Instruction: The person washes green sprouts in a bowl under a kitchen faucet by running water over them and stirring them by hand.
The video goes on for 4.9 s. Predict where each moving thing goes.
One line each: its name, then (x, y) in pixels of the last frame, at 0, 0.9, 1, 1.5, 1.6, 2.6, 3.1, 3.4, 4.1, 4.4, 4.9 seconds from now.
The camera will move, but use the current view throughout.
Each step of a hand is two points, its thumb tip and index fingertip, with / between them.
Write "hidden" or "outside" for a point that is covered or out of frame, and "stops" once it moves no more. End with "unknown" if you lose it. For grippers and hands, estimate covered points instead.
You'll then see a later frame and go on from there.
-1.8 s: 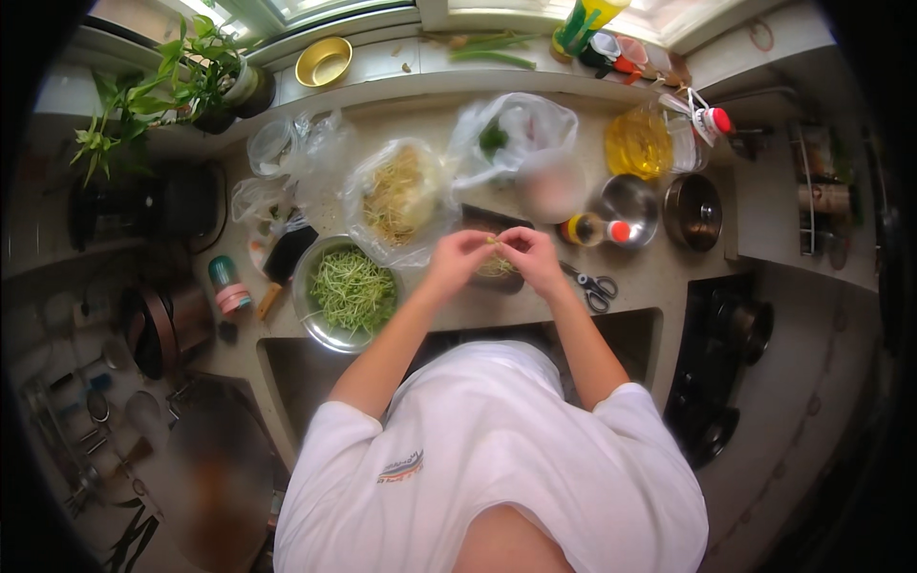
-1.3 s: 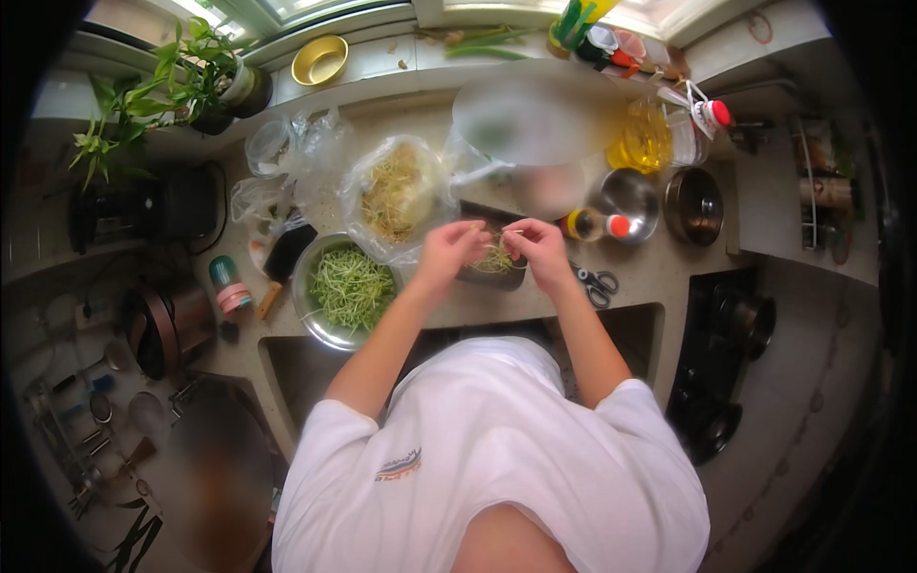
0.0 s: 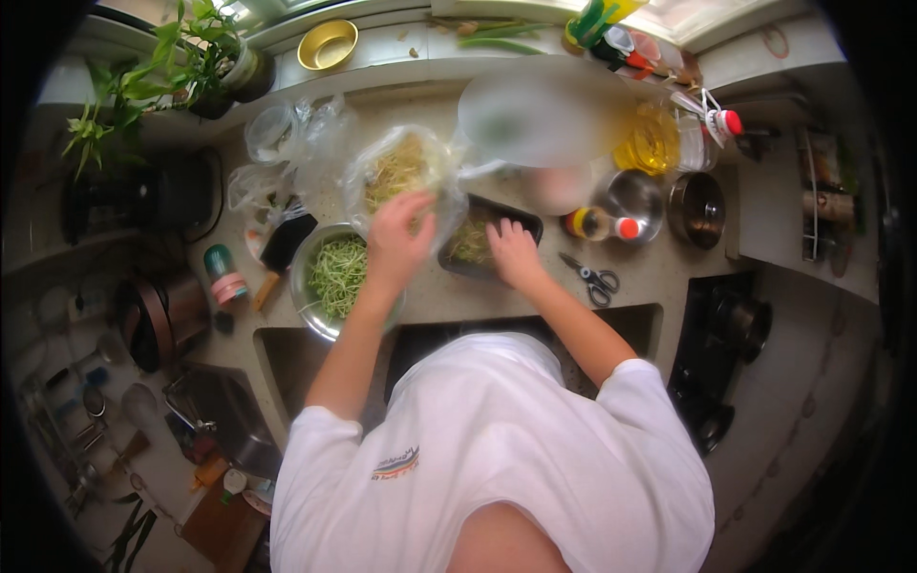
black plastic tray: (490, 241) (487, 243) (486, 242) (494, 250) (494, 250) (380, 175) (358, 155) (354, 156) (395, 172) (362, 157) (333, 153)
clump of yellowish sprout trimmings: (474, 241) (463, 252) (465, 251) (486, 251) (486, 251) (422, 219) (390, 205) (394, 187) stops
left hand: (429, 216)/(429, 194) (451, 265)/(442, 249) (450, 266)/(442, 249) (457, 276)/(454, 247) (457, 276)/(455, 248) (357, 228)/(328, 183) (334, 206)/(319, 167) (333, 208)/(318, 171) (355, 220)/(362, 188) (338, 210)/(325, 176) (314, 207)/(313, 194)
right hand: (500, 249)/(495, 233) (485, 254)/(471, 239) (489, 254)/(475, 238) (508, 257)/(503, 235) (507, 260)/(500, 237) (382, 193)/(353, 174) (395, 193)/(375, 183) (407, 213)/(395, 195) (406, 196)/(393, 175) (403, 219)/(388, 196) (418, 219)/(414, 214)

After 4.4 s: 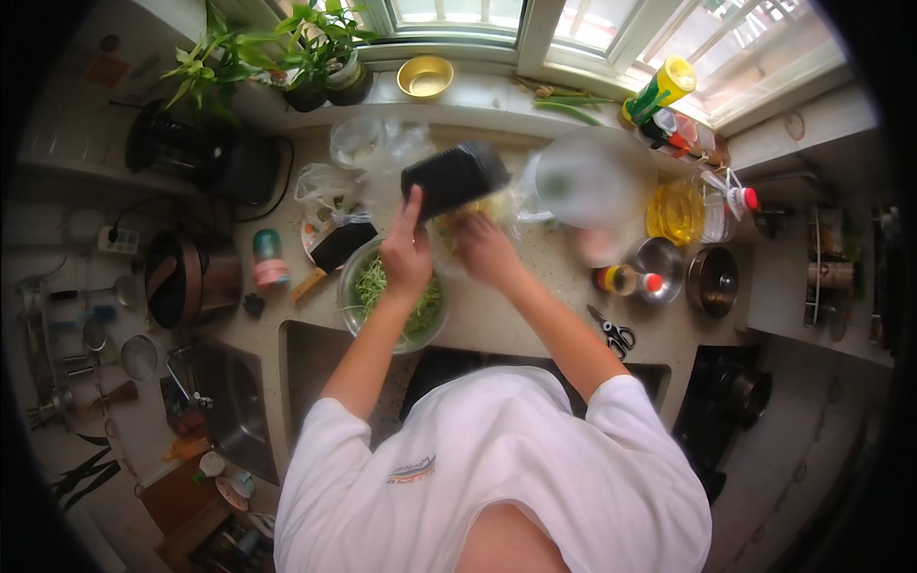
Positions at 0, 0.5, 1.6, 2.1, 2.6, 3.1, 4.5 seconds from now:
round steel bowl: (391, 294) (391, 294) (391, 294) (397, 295) (389, 324) (350, 414) (242, 408)
bunch of green sprouts: (394, 292) (394, 292) (394, 292) (401, 292) (392, 324) (349, 422) (234, 414)
black plastic tray: (454, 179) (423, 171) (560, 300) (545, 286) stops
chrome faucet handle: hidden hidden hidden hidden hidden (199, 426) (175, 362)
left hand: (417, 221)/(417, 187) (393, 214)/(394, 203) (472, 332)/(480, 329) (376, 338)/(370, 336) (400, 371)/(403, 359) (384, 449)/(378, 435) (267, 431)/(265, 426)
right hand: (464, 247)/(456, 222) (478, 249)/(476, 244) (572, 339)/(573, 329) (566, 329)/(573, 320) (545, 360)/(545, 349) (439, 387)/(430, 374) (201, 361)/(190, 346)

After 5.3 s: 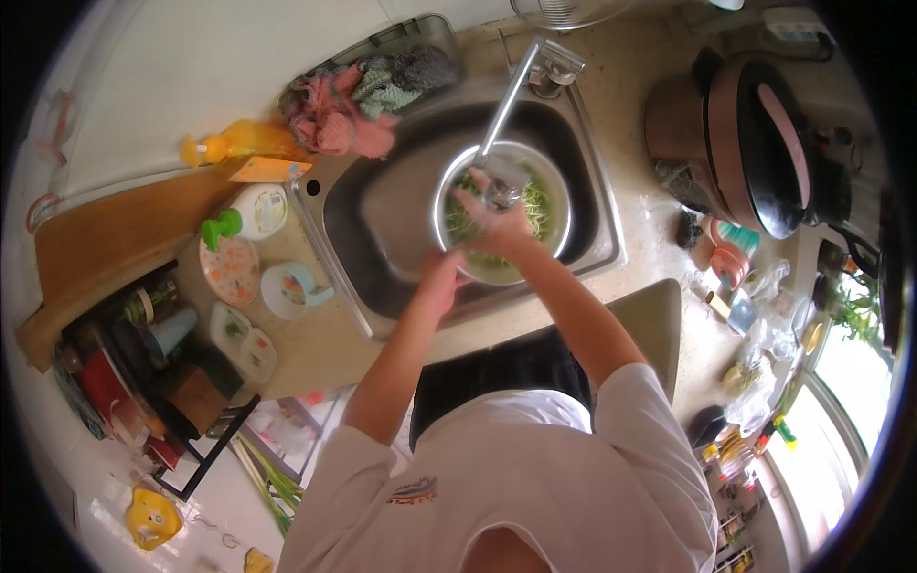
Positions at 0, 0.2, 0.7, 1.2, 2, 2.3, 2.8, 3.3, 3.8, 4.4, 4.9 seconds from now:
round steel bowl: (500, 212) (489, 212) (486, 212) (475, 216) (476, 220) (468, 219) (467, 218) (464, 217) (457, 221) stops
bunch of green sprouts: (496, 215) (479, 213) (472, 208) (462, 215) (460, 221) (452, 222) stops
left hand: (457, 257)/(455, 238) (451, 256)/(448, 237) (439, 254)/(442, 238) (426, 258)/(428, 239) (425, 254)/(429, 246) (418, 261)/(420, 243) (414, 261)/(414, 243) (414, 257)/(413, 242) (408, 259)/(408, 238) stops
right hand: (459, 246)/(453, 194) (460, 238)/(466, 203) (480, 220)/(494, 190) (457, 237)/(461, 194) (451, 219)/(478, 185) (464, 236)/(469, 214) (453, 199)/(475, 175) (476, 194)/(478, 192) (460, 193)/(464, 188) (478, 202)/(481, 198) (465, 206)/(465, 203)

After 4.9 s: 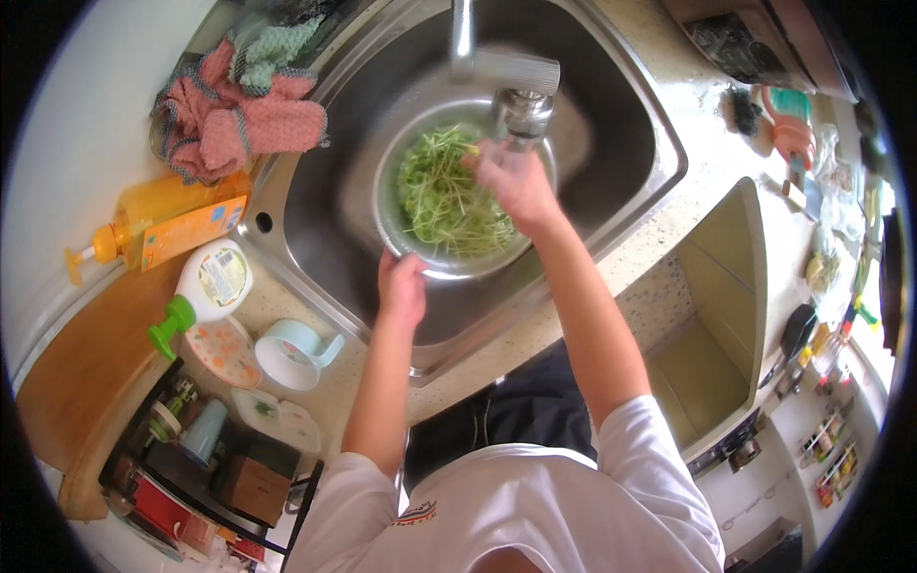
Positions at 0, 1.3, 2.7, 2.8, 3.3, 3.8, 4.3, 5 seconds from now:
bunch of green sprouts: (456, 193) (452, 185) (443, 188) (446, 186) (458, 185) (457, 183) (446, 184) (464, 175)
left hand: (421, 257)/(412, 233) (451, 166)/(449, 164) (392, 200)/(368, 181) (385, 195)/(366, 181) (373, 187)/(367, 183) (418, 194)/(403, 172) (445, 178)/(426, 154) (444, 208)/(433, 161)
right hand: (472, 161)/(471, 158) (459, 179)/(463, 181) (472, 198)/(470, 161) (469, 203)/(469, 164) (493, 155)/(487, 145) (477, 174)/(485, 149) (467, 205)/(473, 150) (473, 192)/(471, 149)

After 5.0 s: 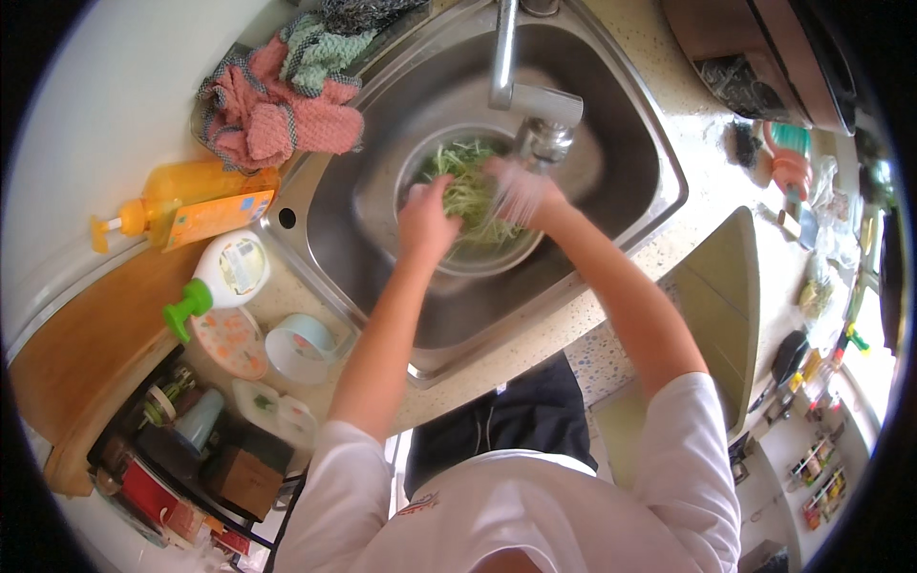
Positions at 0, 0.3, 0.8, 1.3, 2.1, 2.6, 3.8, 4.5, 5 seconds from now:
left hand: (451, 222)/(443, 177) (459, 229)/(441, 177) (441, 211)/(426, 189) (434, 203)/(436, 192) (447, 213)/(427, 192) (481, 227)/(462, 180) (476, 234)/(468, 175) (470, 238)/(451, 187) (452, 228)/(453, 188)
right hand: (479, 209)/(479, 167) (491, 214)/(459, 178) (492, 234)/(463, 203) (482, 221)/(451, 181) (498, 245)/(449, 216) (513, 202)/(477, 189) (527, 220)/(500, 178) (501, 221)/(476, 157) (499, 219)/(479, 180)

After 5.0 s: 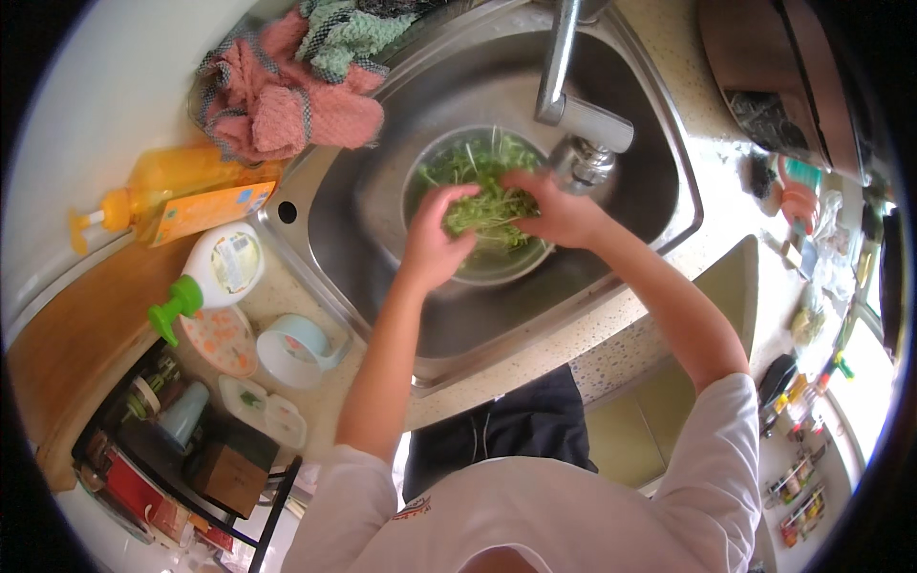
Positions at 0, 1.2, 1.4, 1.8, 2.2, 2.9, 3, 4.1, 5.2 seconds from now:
left hand: (469, 230)/(475, 189) (426, 247)/(418, 227) (422, 249)/(412, 230) (429, 247)/(421, 228) (406, 234)/(419, 227) (411, 237)/(408, 226) (411, 237)/(409, 225) (410, 237)/(411, 225) (420, 239)/(413, 225)
right hand: (518, 227)/(503, 183) (467, 236)/(452, 216) (498, 223)/(479, 203) (486, 223)/(463, 176) (482, 259)/(441, 240) (499, 246)/(469, 209) (490, 260)/(455, 226) (450, 226)/(423, 194) (495, 225)/(450, 195)

